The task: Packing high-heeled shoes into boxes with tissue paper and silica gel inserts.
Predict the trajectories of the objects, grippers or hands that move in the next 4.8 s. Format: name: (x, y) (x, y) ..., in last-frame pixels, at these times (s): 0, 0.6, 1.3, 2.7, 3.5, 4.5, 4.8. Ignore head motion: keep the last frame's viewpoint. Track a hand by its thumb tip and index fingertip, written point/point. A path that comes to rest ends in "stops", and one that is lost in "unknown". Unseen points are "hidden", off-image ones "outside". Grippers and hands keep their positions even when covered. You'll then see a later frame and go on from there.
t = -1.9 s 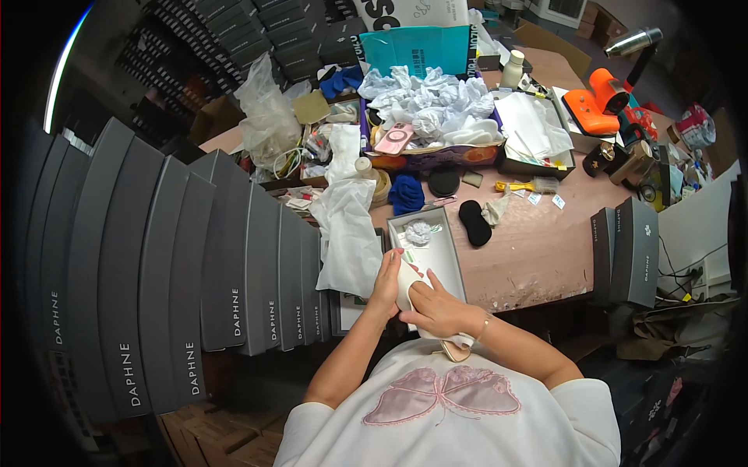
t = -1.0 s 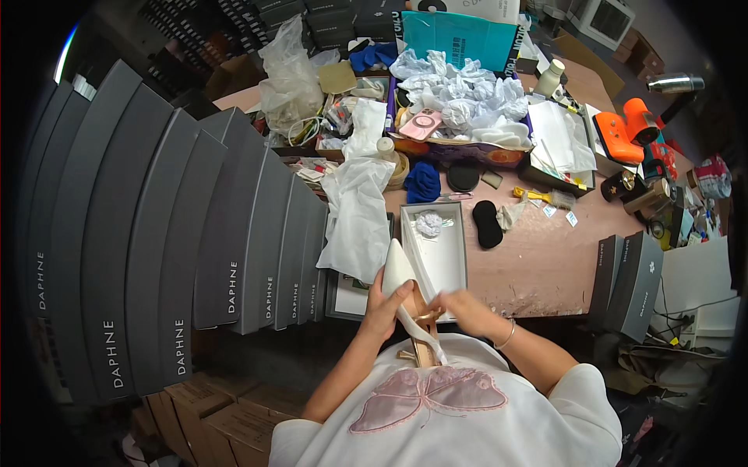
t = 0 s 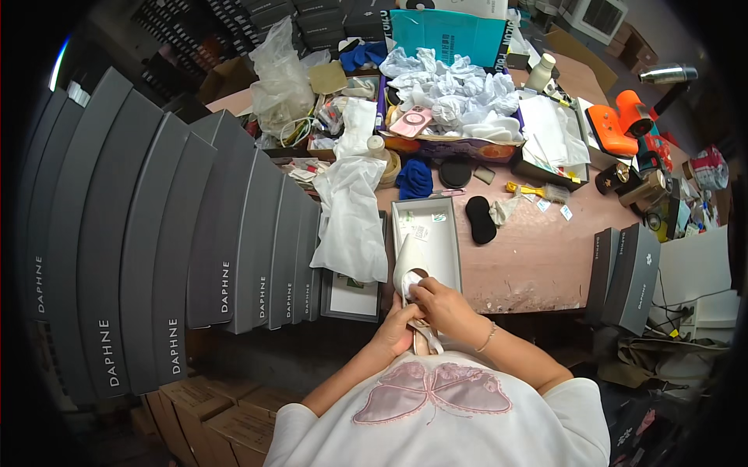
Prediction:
white slingback shoe with gold heel: (413, 280) (431, 263) (422, 262) (436, 290) (419, 252) stops
white slingback shoe with gold heel: hidden hidden hidden (397, 301) (407, 311) (419, 347) (408, 354)
small off-white wiping cloth: (503, 210) (503, 210) (503, 210) (503, 210) (503, 210) (478, 307) (442, 321)
left hand: (420, 310)/(417, 285) (383, 278)/(371, 246) (356, 284)/(361, 274) (402, 298)/(404, 294) (424, 297)/(424, 297) (438, 342)/(431, 333) (429, 352)/(421, 344)
right hand: (419, 302)/(419, 291) (428, 250)/(431, 228) (437, 287)/(420, 273) (441, 289)/(431, 277) (495, 227)/(491, 230) (480, 320)/(475, 315) (453, 338)/(454, 330)

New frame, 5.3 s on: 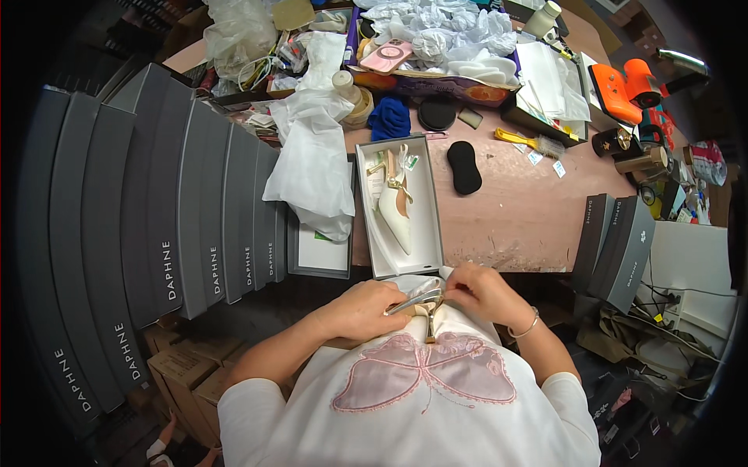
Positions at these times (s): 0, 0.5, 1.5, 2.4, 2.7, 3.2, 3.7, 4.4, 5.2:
white slingback shoe with gold heel: (386, 319) (376, 315) (365, 303) (372, 304) (375, 305) (381, 315) (388, 314) (384, 316) (378, 318)
small off-white wiping cloth: (444, 278) (430, 277) (343, 85) (355, 94) (364, 95) (418, 297) (451, 278) (472, 281) (436, 278)
left hand: (404, 322)/(402, 308) (402, 308)/(393, 302) (391, 293)/(388, 296) (392, 303)/(388, 296) (394, 305)/(388, 300) (406, 315)/(396, 307) (406, 320)/(400, 310) (399, 334)/(410, 305) (393, 331)/(401, 300)
right hand: (453, 294)/(453, 286) (437, 289)/(437, 281) (347, 90)/(343, 79) (358, 102)/(351, 85) (368, 100)/(366, 93) (439, 311)/(425, 301) (451, 311)/(441, 301) (478, 292)/(475, 284) (450, 288)/(446, 280)

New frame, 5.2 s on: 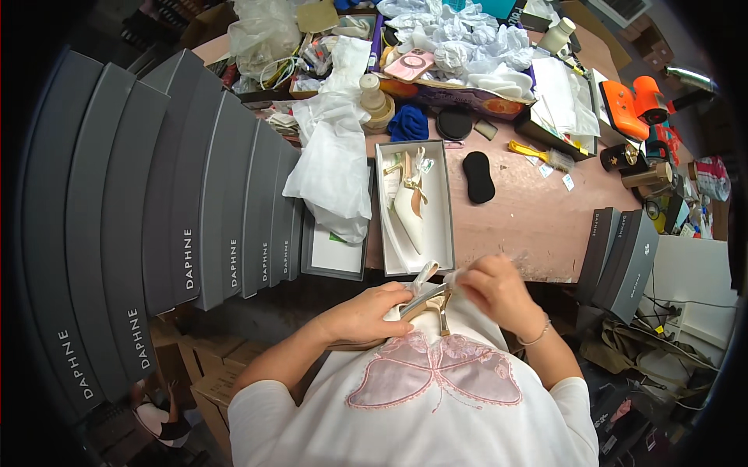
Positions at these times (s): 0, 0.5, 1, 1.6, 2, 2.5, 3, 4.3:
white slingback shoe with gold heel: (409, 204) (409, 204) (409, 204) (409, 204) (409, 204) (410, 202) (371, 255) (361, 256)
white slingback shoe with gold heel: (395, 318) (372, 264) (374, 263) (369, 261) (357, 260) (351, 198) stops
small off-white wiping cloth: (453, 280) (438, 242) (444, 192) (430, 211) (427, 215) (460, 264) (457, 247) (464, 205)
left hand: (409, 331)/(416, 302) (365, 238)/(394, 238) (372, 227)/(394, 233) (363, 205)/(386, 230) (351, 206)/(370, 225) (414, 193)/(400, 167) (380, 233)/(407, 240) (382, 248)/(381, 271)
right hand: (465, 291)/(462, 282) (458, 252)/(460, 240) (451, 198)/(445, 185) (436, 226)/(434, 213) (440, 190)/(441, 182) (465, 247)/(464, 242) (475, 240)/(471, 235) (464, 220)/(464, 209)

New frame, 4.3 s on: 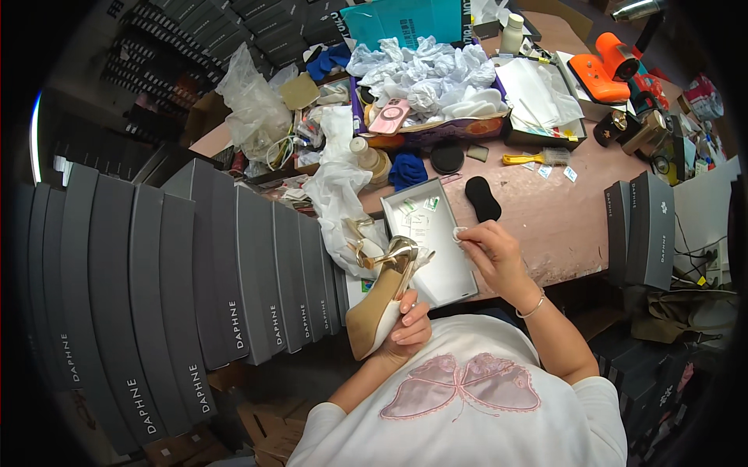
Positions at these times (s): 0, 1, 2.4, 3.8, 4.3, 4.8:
white slingback shoe with gold heel: (381, 301) (396, 305) (432, 336) (438, 332) (454, 309) (506, 217)
small off-white wiping cloth: (460, 235) (429, 264) (453, 295) (517, 228) (522, 191) (522, 191)
white translucent shoe bag: (337, 201) (337, 201) (337, 201) (337, 201) (337, 201) (345, 186)
left hand: (400, 290)/(402, 310) (419, 295)/(423, 312) (450, 323)/(456, 323) (448, 321)/(461, 310) (401, 286)/(407, 272) (313, 177)/(318, 181)
right hand: (465, 248)/(462, 238) (439, 270)/(435, 265) (461, 305)/(455, 297) (516, 205)/(518, 192) (498, 328)/(468, 286) (527, 245)/(494, 253)

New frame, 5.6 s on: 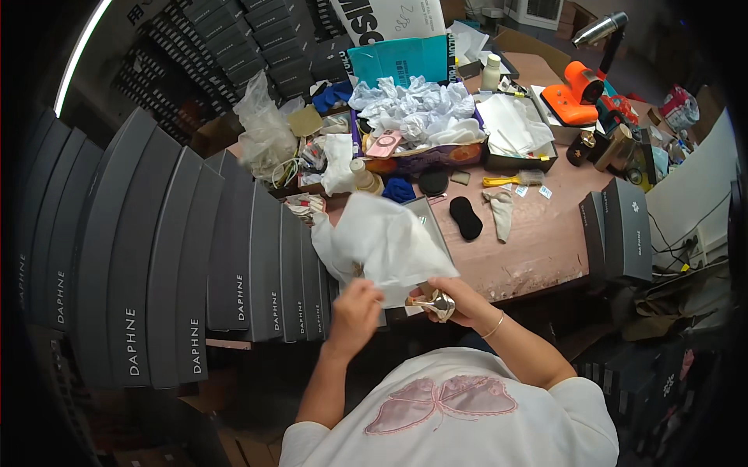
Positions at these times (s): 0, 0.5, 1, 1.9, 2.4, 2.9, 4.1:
white slingback shoe with gold heel: (418, 280) (440, 297) (529, 249) (518, 234) stops
white slingback shoe with gold heel: (362, 273) (362, 273) (362, 273) (438, 322) (492, 252) (453, 287) (432, 276)
white translucent shoe bag: (392, 243) (405, 267) (531, 249) (518, 235) stops
white translucent shoe bag: (328, 248) (328, 248) (328, 248) (328, 248) (376, 189) (397, 233) (395, 245)
left hand: (384, 313)/(388, 301) (434, 324)/(448, 299) (493, 321)/(501, 292) (410, 303)/(413, 287) (381, 225)/(380, 220) (421, 288)/(414, 287) (429, 269)/(427, 257)
right hand: (433, 278)/(418, 294) (470, 298)/(443, 296) (526, 253)/(521, 248) (458, 330)/(423, 299) (516, 259)/(491, 251) (473, 286)/(451, 281) (445, 253)/(425, 259)

